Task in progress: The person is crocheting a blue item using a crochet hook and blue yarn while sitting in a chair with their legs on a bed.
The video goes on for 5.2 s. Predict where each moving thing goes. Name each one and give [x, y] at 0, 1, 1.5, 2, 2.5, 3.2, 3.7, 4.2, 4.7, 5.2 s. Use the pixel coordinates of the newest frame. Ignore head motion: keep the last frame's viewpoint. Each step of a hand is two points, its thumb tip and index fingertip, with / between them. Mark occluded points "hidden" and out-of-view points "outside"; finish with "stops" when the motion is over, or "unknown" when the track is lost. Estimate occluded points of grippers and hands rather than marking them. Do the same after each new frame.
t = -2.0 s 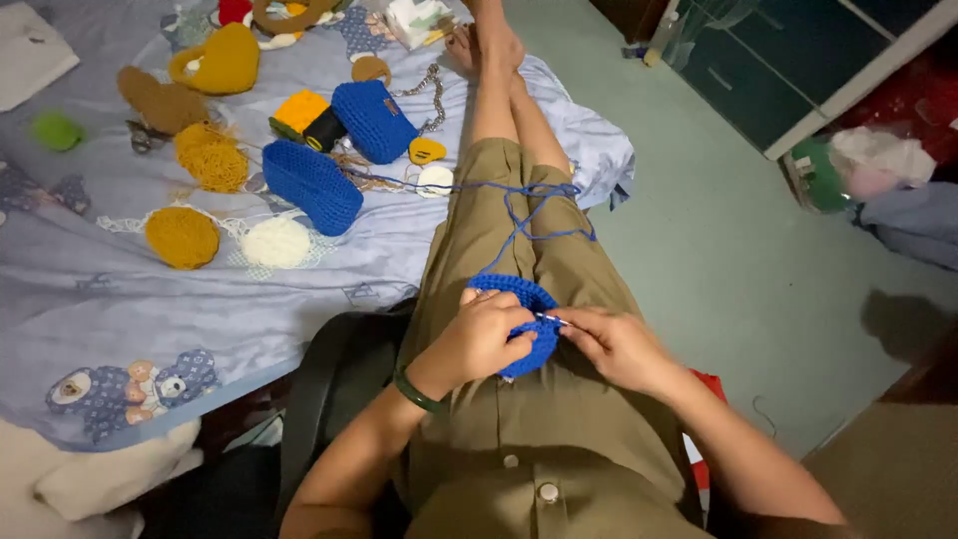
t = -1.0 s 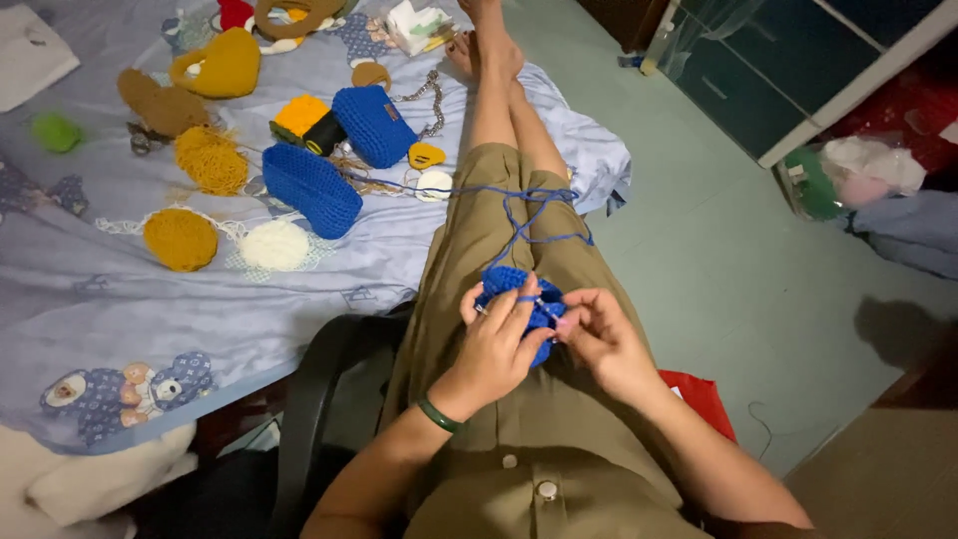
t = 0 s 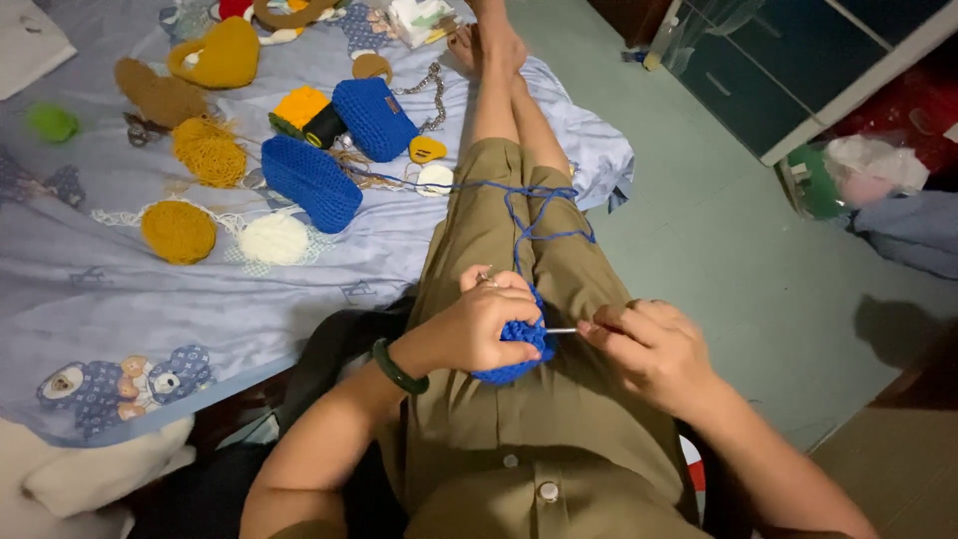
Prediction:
blue crocheted pouch: [518, 338] [522, 336] [515, 333] [532, 289] [525, 311] [520, 321] [525, 305] [525, 347] [526, 339] [522, 354]
pink-handled crochet hook: [576, 331] [561, 319] [555, 324] [563, 290] [556, 314] [553, 323] [546, 312] [562, 319] [589, 342] [551, 322]
left hand: [538, 356]/[526, 329] [530, 347]/[517, 322] [531, 340]/[518, 325] [561, 308]/[547, 293] [531, 328]/[530, 320] [521, 337]/[517, 325] [551, 326]/[536, 295] [556, 344]/[542, 320] [538, 367]/[536, 338] [555, 344]/[520, 334]
right hand: [594, 331]/[591, 337] [570, 328]/[549, 308] [595, 332]/[568, 329] [571, 304]/[563, 289] [603, 332]/[565, 313] [562, 336]/[536, 310] [559, 323]/[548, 301] [592, 327]/[573, 323] [607, 341]/[596, 344] [563, 328]/[541, 313]

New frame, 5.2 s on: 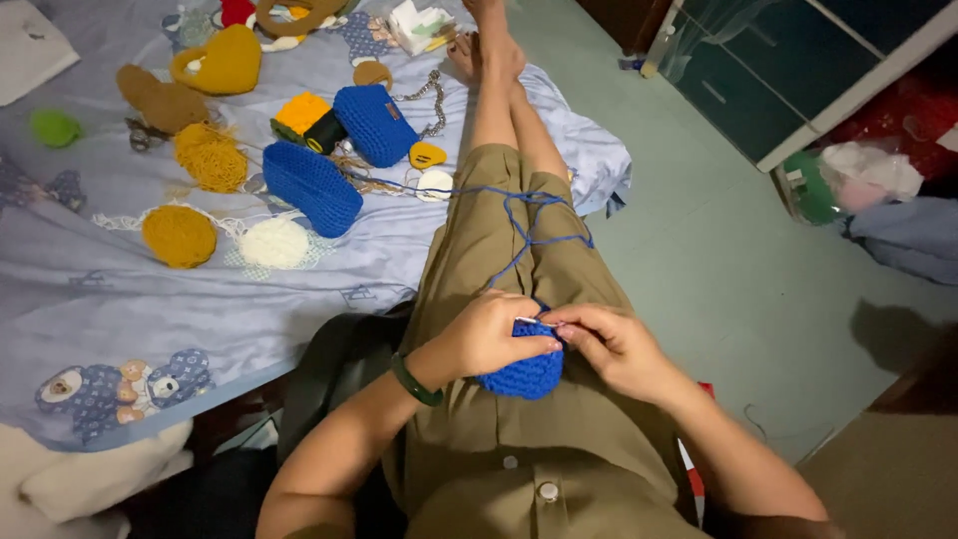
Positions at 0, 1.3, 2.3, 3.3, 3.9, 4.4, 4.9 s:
blue crocheted pouch: [522, 356] [541, 314] [530, 317] [520, 347] [531, 347] [531, 343] [527, 309]
pink-handled crochet hook: [551, 325] [565, 301] [557, 313] [584, 335] [567, 330] [559, 329] [566, 314]
left hand: [555, 347]/[520, 337] [550, 317]/[539, 301] [541, 328]/[533, 299] [532, 357]/[528, 333] [542, 348]/[522, 334] [529, 351]/[524, 332] [538, 326]/[526, 316]
right hand: [562, 330]/[540, 316] [594, 311]/[579, 304] [564, 322]/[551, 307] [612, 335]/[595, 342] [579, 337]/[555, 317] [583, 336]/[556, 325] [599, 328]/[576, 323]

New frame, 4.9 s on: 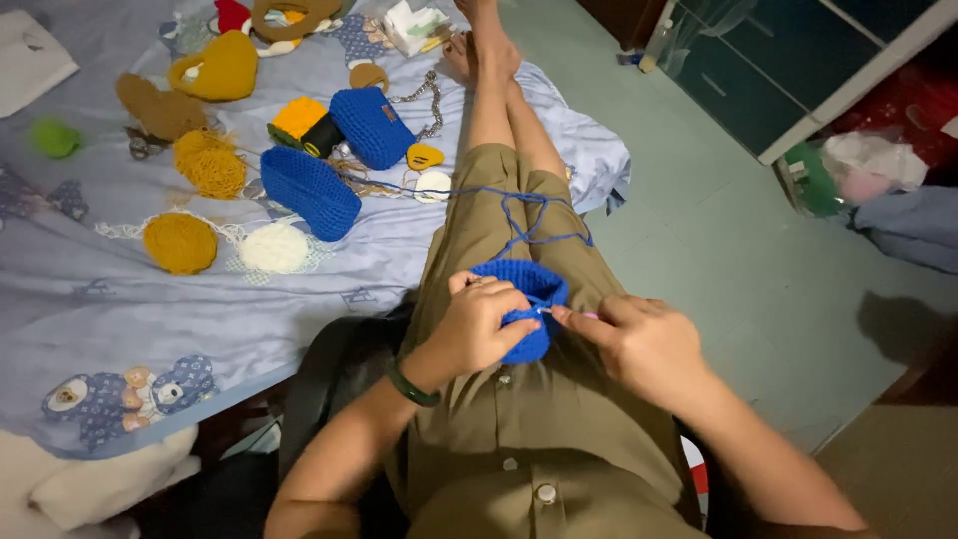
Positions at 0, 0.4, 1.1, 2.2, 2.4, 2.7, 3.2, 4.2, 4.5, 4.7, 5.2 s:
blue crocheted pouch: [524, 308] [536, 288] [528, 316] [531, 333] [523, 347] stops
pink-handled crochet hook: [563, 313] [564, 303] [556, 324] [559, 322] [584, 331] [588, 349] [554, 330] [587, 339] [591, 350] [587, 340] [559, 326]
left hand: [535, 326]/[523, 315] [547, 316]/[531, 300] [523, 330]/[521, 320] [552, 338]/[544, 322] [545, 353]/[530, 334] [540, 369]/[536, 346] [558, 356]/[528, 347] [534, 365]/[526, 351] [532, 372]/[536, 358] [540, 359]/[518, 342] [529, 361]/[518, 339]
right hand: [596, 326]/[573, 322] [577, 313]/[567, 298] [571, 337]/[548, 315] [573, 335]/[564, 326] [598, 336]/[592, 342] [608, 349]/[592, 355] [570, 334]/[548, 322] [606, 340]/[597, 347] [610, 342]/[594, 355] [603, 337]/[585, 343] [572, 332]/[547, 316]

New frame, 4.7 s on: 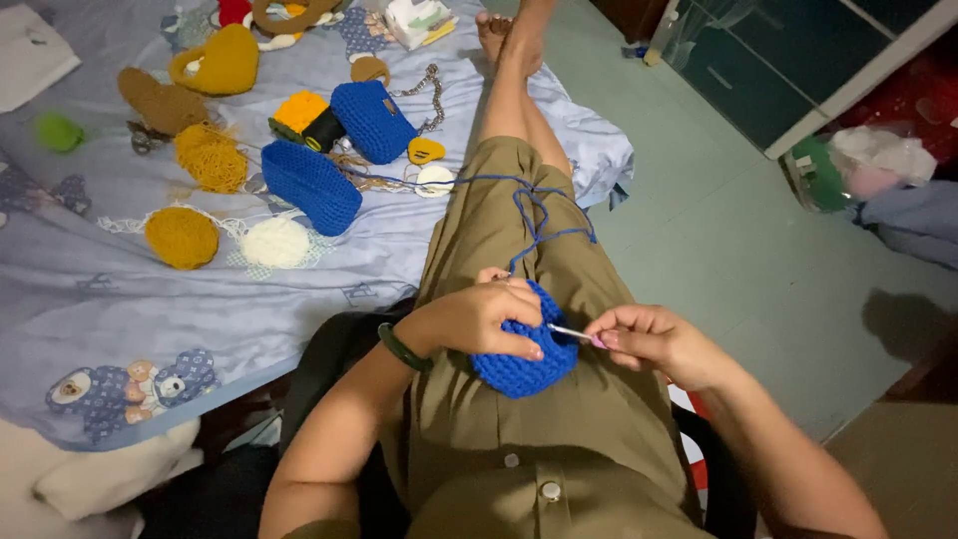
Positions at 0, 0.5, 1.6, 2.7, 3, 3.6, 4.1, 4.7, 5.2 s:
blue crocheted pouch: [527, 343] [521, 346] [512, 263] [526, 315] [527, 311] [529, 315] [510, 347] [521, 345] [527, 337]
pink-handled crochet hook: [587, 337] [559, 323] [545, 291] [545, 321] [548, 315] [549, 316] [579, 335] [545, 328] [560, 334]
blue yarn strand: [536, 234] [533, 232] [529, 208] [531, 229] [529, 229] [530, 231] [535, 232] stops
left hand: [539, 356]/[518, 338] [528, 358]/[517, 335] [541, 308]/[530, 301] [521, 338]/[511, 326] [528, 329]/[524, 297] [554, 329]/[540, 307] [538, 351]/[523, 332] [552, 344]/[526, 330] [531, 348]/[523, 330]
right hand: [603, 334]/[584, 340] [572, 329]/[547, 313] [580, 323]/[554, 303] [556, 334]/[540, 315] [570, 330]/[549, 315] [562, 328]/[552, 307] [609, 338]/[601, 342] [562, 337]/[538, 317] [598, 342]/[568, 332]

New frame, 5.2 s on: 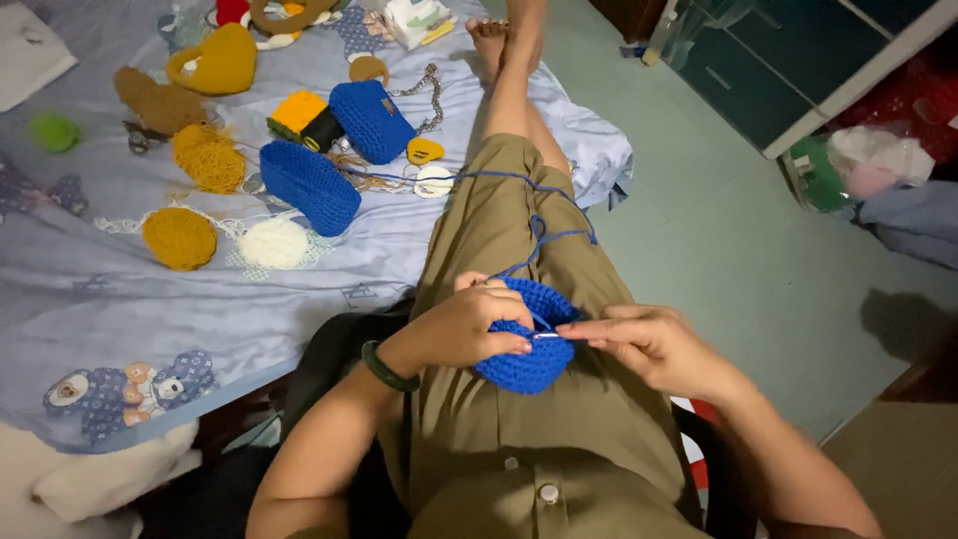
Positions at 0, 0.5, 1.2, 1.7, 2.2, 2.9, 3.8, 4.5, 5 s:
blue crocheted pouch: [528, 338] [515, 286] [530, 307] [531, 311] [534, 299] [529, 337] [503, 352] [514, 308] [510, 316]
pink-handled crochet hook: [561, 335] [547, 297] [569, 326] [547, 317] [558, 307] [565, 316] [547, 315] [539, 262] [555, 283]
left hand: [532, 349]/[524, 331] [540, 315]/[526, 307] [531, 336]/[522, 324] [523, 336]/[516, 322] [534, 312]/[536, 278] [548, 336]/[534, 317] [532, 334]/[505, 319] [512, 290]/[497, 295] [532, 312]/[514, 328]
right hand: [599, 343]/[569, 333] [598, 325]/[555, 304] [600, 331]/[583, 336] [561, 329]/[541, 313] [569, 315]/[547, 290] [593, 322]/[576, 323] [563, 314]/[561, 313] [571, 289]/[562, 278] [533, 311]/[549, 334]

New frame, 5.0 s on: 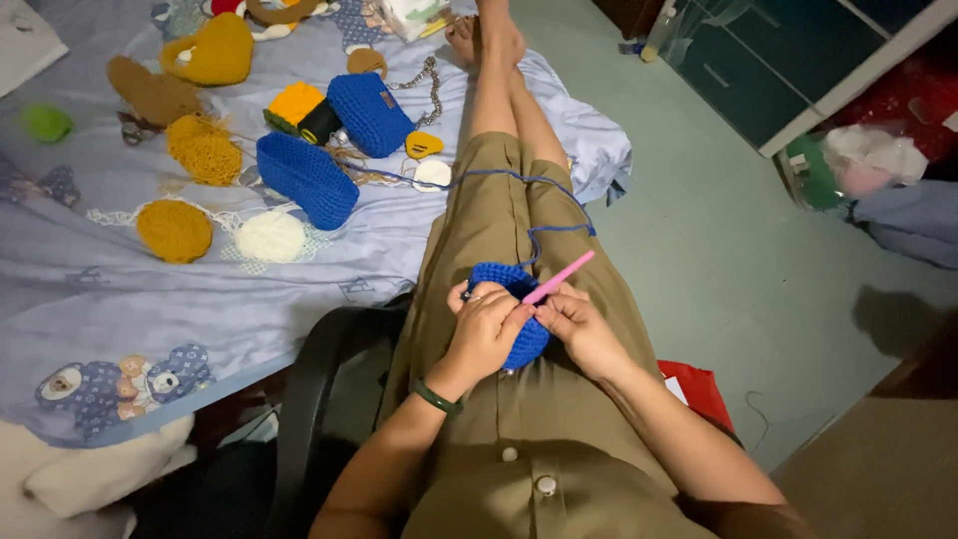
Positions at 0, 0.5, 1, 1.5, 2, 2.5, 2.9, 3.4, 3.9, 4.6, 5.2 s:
blue crocheted pouch: [510, 311] [509, 313] [505, 333] [511, 333] [532, 326] [520, 330] [528, 358] [516, 346] [510, 302] [398, 220] [436, 252]
pink-handled crochet hook: [557, 279] [518, 255] [480, 240] [496, 240] [501, 244] [479, 241] [544, 251] [564, 235] [495, 199] [304, 161] [367, 163]
blue yarn strand: [545, 229] [560, 228] [540, 231] [543, 230] [559, 228] [563, 231] [567, 200] [563, 195] [579, 222] [560, 239] [565, 235]
left hand: [534, 307]/[515, 323] [496, 283]/[483, 304] [471, 272]/[474, 304] [474, 265]/[469, 304] [500, 269]/[518, 277] [479, 272]/[504, 286] [513, 287]/[513, 316] [526, 260]/[523, 294] [487, 228]/[503, 251] [310, 177]/[353, 181] [362, 192]/[401, 203]
right hand: [533, 307]/[549, 329] [583, 277]/[565, 306] [578, 288]/[541, 281] [548, 285]/[534, 274] [587, 256]/[551, 259] [567, 276]/[551, 281] [563, 371]/[570, 361] [552, 354]/[534, 335] [576, 259]/[546, 267] [549, 279]/[533, 281] [550, 281]/[538, 283]

